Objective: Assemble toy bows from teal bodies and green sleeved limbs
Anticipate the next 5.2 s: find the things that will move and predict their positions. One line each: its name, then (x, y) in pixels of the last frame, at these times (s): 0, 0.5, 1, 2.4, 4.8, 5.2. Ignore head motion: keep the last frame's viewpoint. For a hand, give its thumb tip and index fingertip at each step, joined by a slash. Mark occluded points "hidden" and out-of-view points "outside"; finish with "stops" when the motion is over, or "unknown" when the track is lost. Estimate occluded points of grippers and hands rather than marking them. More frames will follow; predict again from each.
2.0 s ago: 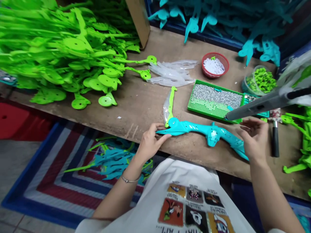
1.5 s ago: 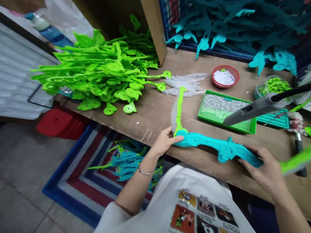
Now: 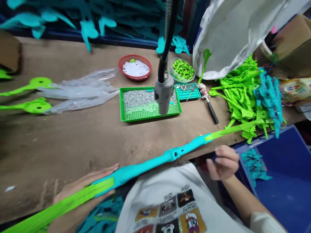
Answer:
teal toy bow with green sleeved limbs: hidden hidden (167, 176) (162, 185) (152, 166) (135, 168)
black-handled hammer with wrapped head: (209, 106) (209, 103) (227, 119) (172, 152) hidden hidden
right hand: (210, 156)/(218, 157) (209, 112)/(213, 107) (228, 130)/(228, 126) (178, 171)/(166, 162) (141, 157)/(137, 142) (104, 173)/(96, 158)

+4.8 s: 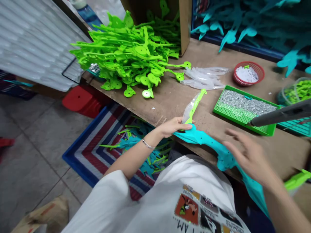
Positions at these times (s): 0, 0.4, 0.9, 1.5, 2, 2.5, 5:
teal toy bow with green sleeved limbs: (225, 156) (220, 147) (218, 145) (213, 137) (209, 133) (211, 130) (222, 133)
left hand: (193, 128)/(195, 123) (176, 122)/(181, 115) (186, 126)/(187, 125) (180, 120)/(179, 118) (204, 143)/(202, 148) (251, 168)/(245, 163) (205, 131)/(209, 125)
right hand: (222, 142)/(223, 130) (197, 133)/(194, 120) (184, 110)/(183, 106) (186, 116)/(182, 102) (269, 173)/(255, 155) (262, 182)/(260, 168) (252, 75)/(252, 75)

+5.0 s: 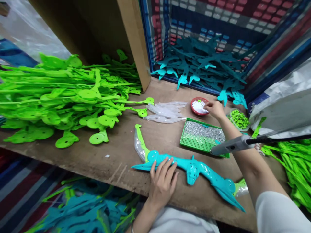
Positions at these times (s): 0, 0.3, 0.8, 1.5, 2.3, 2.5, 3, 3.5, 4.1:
teal toy bow with green sleeved limbs: (192, 169) (195, 168) (197, 171) (197, 171) (198, 171) (198, 171) (204, 162) (204, 160) (194, 175)
left hand: (175, 170)/(178, 163) (187, 178)/(186, 160) (195, 186)/(193, 162) (199, 187)/(199, 161) (199, 186)/(200, 161) (200, 185)/(200, 160) (203, 174)/(201, 151) (161, 155)/(164, 147) (165, 168)/(165, 161)

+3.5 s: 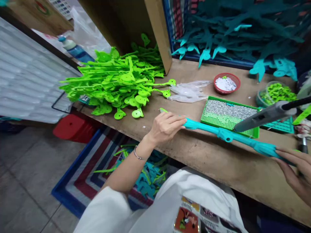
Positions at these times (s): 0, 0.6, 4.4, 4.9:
teal toy bow with green sleeved limbs: (225, 135) (214, 148) hidden hidden
left hand: (183, 127)/(186, 121) (187, 140)/(187, 134) unknown
right hand: (275, 160)/(279, 151) (254, 177)/(263, 165) unknown

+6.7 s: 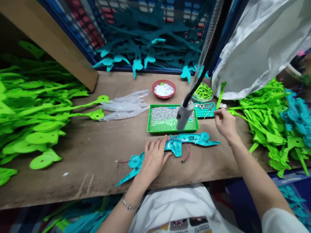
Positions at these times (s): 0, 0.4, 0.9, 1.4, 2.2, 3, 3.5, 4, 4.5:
teal bow body half with wires: (175, 144) (176, 145) (175, 145) (177, 148) (177, 147) (177, 149) (177, 148) (172, 150) (171, 150)
left hand: (170, 151)/(169, 137) (165, 150)/(167, 139) (165, 150)/(167, 138) (166, 154)/(169, 140) (165, 155)/(168, 143) (165, 156)/(168, 142) (165, 155)/(166, 140) (162, 155)/(164, 147) (159, 156)/(160, 155)
right hand: (217, 117)/(213, 114) (209, 107)/(207, 107) (207, 108)/(206, 107) (196, 139)/(193, 138) (208, 115)/(204, 112) (194, 140)/(191, 139) (193, 140)/(190, 140) (203, 143)/(198, 137) (194, 157)/(194, 154)

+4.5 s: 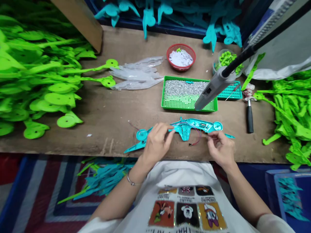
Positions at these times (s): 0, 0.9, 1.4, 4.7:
left hand: (173, 132)/(174, 131) (193, 146)/(197, 144) (192, 151)/(193, 151) (147, 117)/(148, 121)
right hand: (208, 138)/(208, 135) (197, 146)/(206, 137) (194, 146)/(204, 136) unknown

